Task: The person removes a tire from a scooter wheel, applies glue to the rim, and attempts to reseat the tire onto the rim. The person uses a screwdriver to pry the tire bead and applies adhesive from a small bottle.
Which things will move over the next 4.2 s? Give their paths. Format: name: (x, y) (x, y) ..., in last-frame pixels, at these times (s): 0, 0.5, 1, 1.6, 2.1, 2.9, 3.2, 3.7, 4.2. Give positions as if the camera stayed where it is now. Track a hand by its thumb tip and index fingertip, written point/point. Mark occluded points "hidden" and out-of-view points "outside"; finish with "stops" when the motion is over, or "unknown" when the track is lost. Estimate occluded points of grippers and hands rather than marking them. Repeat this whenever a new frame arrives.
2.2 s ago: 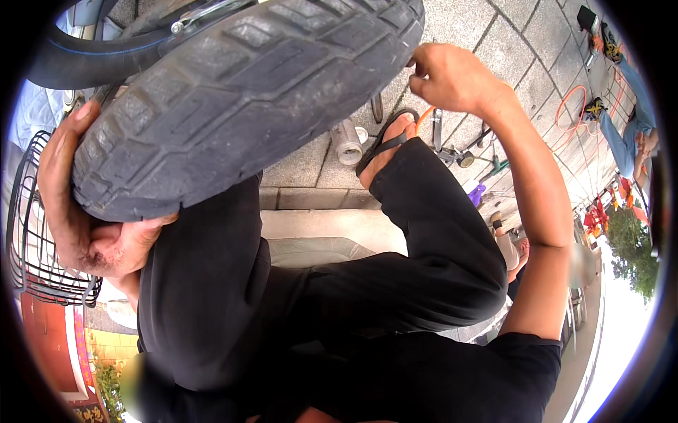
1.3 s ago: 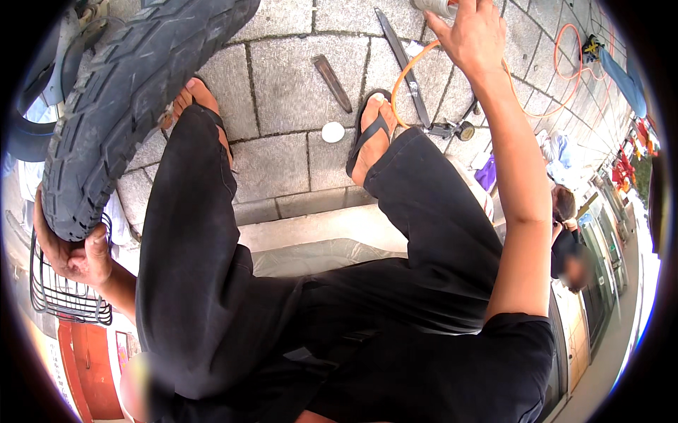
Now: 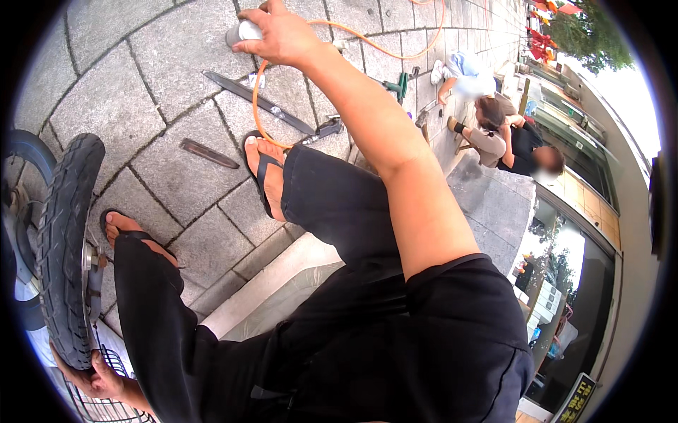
scooter wheel with black tire: (72, 252) (76, 273) (212, 412) stops
small grey bottle: (239, 37) (247, 175) outside outside outside outside outside (443, 218) (368, 186)
round white bottle cap: (250, 31) (213, 126) outside outside outside outside outside (399, 141) hidden
right hand: (239, 49)/(245, 14) (212, 160)/(196, 103) outside outside outside outside outside (389, 146)/(395, 133) (354, 156)/(359, 152)

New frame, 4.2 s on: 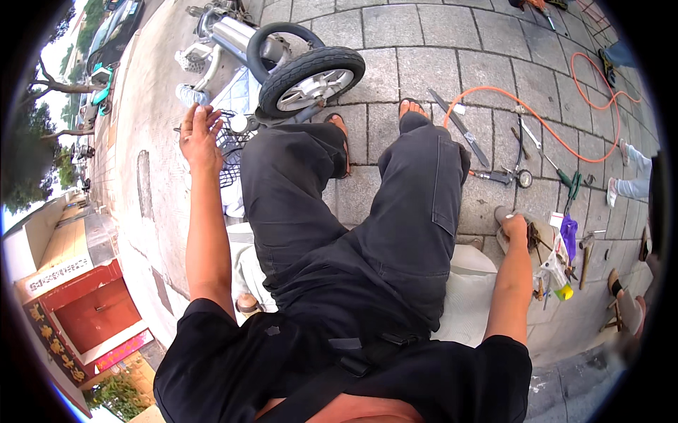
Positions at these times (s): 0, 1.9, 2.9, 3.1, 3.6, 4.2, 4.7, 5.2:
scooter wheel with black tire: (311, 85) (306, 94) (299, 95) (301, 95) (305, 96) (300, 81) (303, 79) (298, 87)
left hand: (205, 107)/(204, 102) (276, 96)/(283, 91) (285, 98)/(281, 91) (283, 89)/(280, 89) (283, 89)/(281, 88) (279, 102)/(286, 89) (291, 99)/(287, 82) (279, 105)/(281, 94)
right hand: (512, 221)/(518, 224) (347, 79)/(352, 83) (345, 69)/(347, 72) (344, 70)/(346, 73) (346, 70)/(349, 73) (349, 74)/(351, 74) (343, 73)/(336, 78) (343, 69)/(339, 74)

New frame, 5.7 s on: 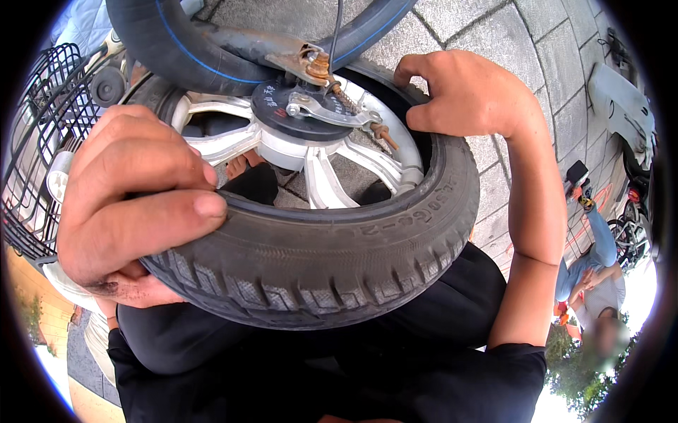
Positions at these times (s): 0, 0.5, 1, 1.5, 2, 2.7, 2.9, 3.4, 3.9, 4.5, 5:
scooter wheel with black tire: (302, 174) (302, 171) (294, 191) (300, 166) (287, 174) (280, 155) (282, 155) (284, 156) (283, 160) (293, 162) (288, 163)
left hand: (232, 298)/(205, 214) (211, 289)/(191, 200) (194, 287)/(154, 180) (192, 303)/(176, 214) (168, 278)/(127, 210) (142, 275)/(148, 257) (144, 270)/(149, 258) (157, 264)/(162, 256) (151, 274)/(158, 248) (140, 226)/(121, 162) (166, 273)/(146, 246)
right hand: (420, 114)/(411, 82) (382, 72)/(389, 63) (412, 103)/(430, 92) (380, 84)/(393, 71) (414, 91)/(428, 92) (411, 86)/(429, 89) (410, 83)/(429, 87) (407, 82)/(426, 88) (397, 95)/(419, 86) (361, 84)/(363, 70) (412, 94)/(432, 96)

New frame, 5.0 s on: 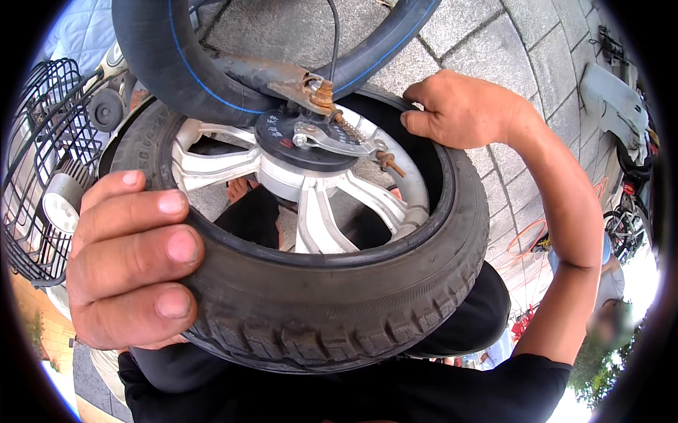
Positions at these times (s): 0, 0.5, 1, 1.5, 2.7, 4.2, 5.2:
scooter wheel with black tire: (299, 201) (293, 201) (291, 201) (291, 202) (300, 196) (297, 197) (298, 187)
left hand: (200, 321)/(183, 303) (172, 331)/(174, 310) (187, 326)/(183, 321) (176, 323)/(169, 313) (201, 361)/(168, 263) (204, 348)/(167, 273) (198, 366)/(122, 217)
right hand: (411, 116)/(430, 116) (415, 106)/(431, 119) (412, 109)/(416, 109) (413, 118)/(416, 102) (412, 111)/(415, 97) (411, 116)/(412, 94) (417, 142)/(437, 141)

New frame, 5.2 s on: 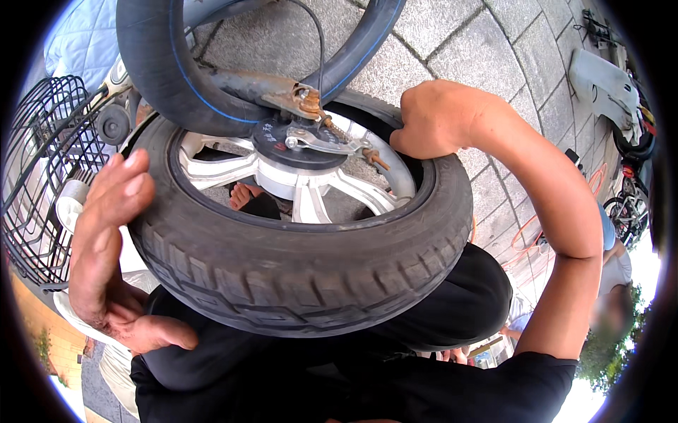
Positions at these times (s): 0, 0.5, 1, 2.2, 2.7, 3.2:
left hand: (203, 351)/(140, 206) (218, 341)/(192, 255) (220, 341)/(193, 267) (214, 339)/(192, 247) (205, 353)/(144, 238) (195, 287)/(177, 273)
right hand: (405, 141)/(426, 139) (393, 102)/(407, 105) (394, 102)/(413, 105) (354, 107)/(360, 103) (408, 132)/(433, 138) (419, 121)/(452, 145)

